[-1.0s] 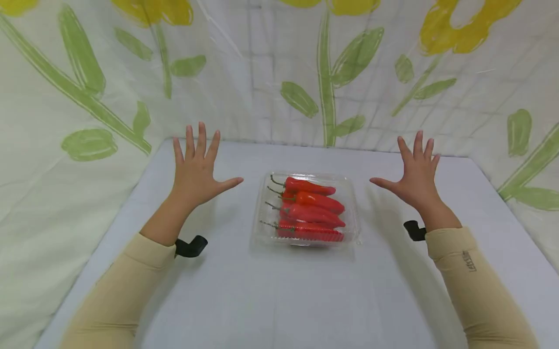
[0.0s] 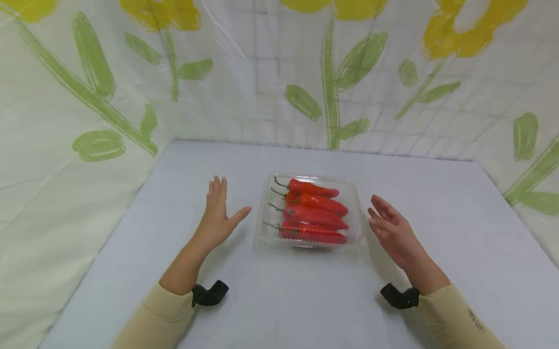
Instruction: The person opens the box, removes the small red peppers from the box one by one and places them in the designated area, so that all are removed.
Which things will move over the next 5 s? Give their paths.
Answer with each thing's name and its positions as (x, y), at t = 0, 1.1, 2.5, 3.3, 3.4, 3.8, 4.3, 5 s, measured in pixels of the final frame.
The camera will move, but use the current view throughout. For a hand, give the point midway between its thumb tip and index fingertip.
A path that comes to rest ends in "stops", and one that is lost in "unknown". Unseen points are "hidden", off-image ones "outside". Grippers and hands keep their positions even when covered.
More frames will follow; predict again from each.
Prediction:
left hand: (233, 192) (260, 223) (262, 223) (260, 221) (260, 221) (261, 221) (260, 220) (259, 199)
right hand: (368, 206) (361, 229) (359, 231) (359, 230) (359, 230) (360, 229) (357, 227) (363, 205)

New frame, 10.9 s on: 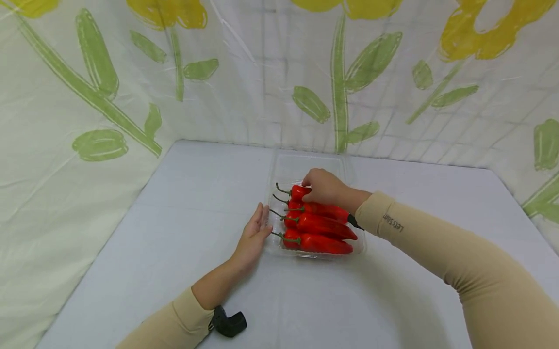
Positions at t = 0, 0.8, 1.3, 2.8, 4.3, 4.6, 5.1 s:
small red pepper: (302, 193) (303, 189) (305, 189) (326, 189) (373, 172) (381, 173) (388, 170)
right hand: (299, 193) (302, 196) (297, 191) (318, 186) (369, 164) (376, 163) (383, 161)

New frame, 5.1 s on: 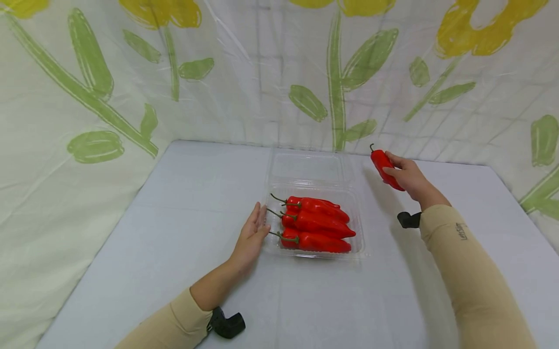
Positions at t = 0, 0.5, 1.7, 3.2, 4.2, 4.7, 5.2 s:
small red pepper: (385, 169) (382, 174) (376, 177) stops
right hand: (380, 159) (379, 166) (381, 167) (356, 161) (313, 197) (309, 204) (309, 205)

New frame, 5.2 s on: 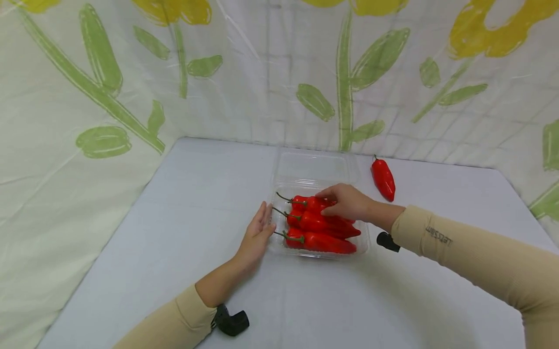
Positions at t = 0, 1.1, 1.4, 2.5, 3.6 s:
small red pepper: (323, 207) (321, 204) (321, 202) (341, 198) (397, 180)
right hand: (315, 205) (314, 206) (312, 203) (331, 193) (388, 169)

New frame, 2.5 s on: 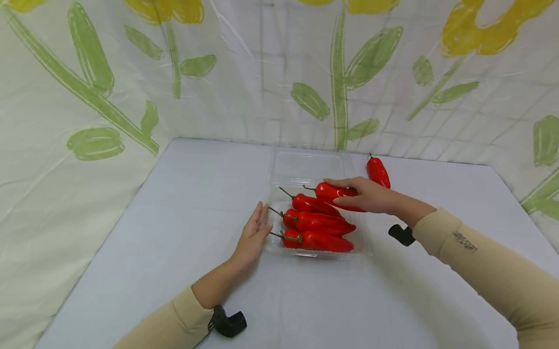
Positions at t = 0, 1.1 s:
small red pepper: (337, 197) (392, 178)
right hand: (327, 192) (383, 168)

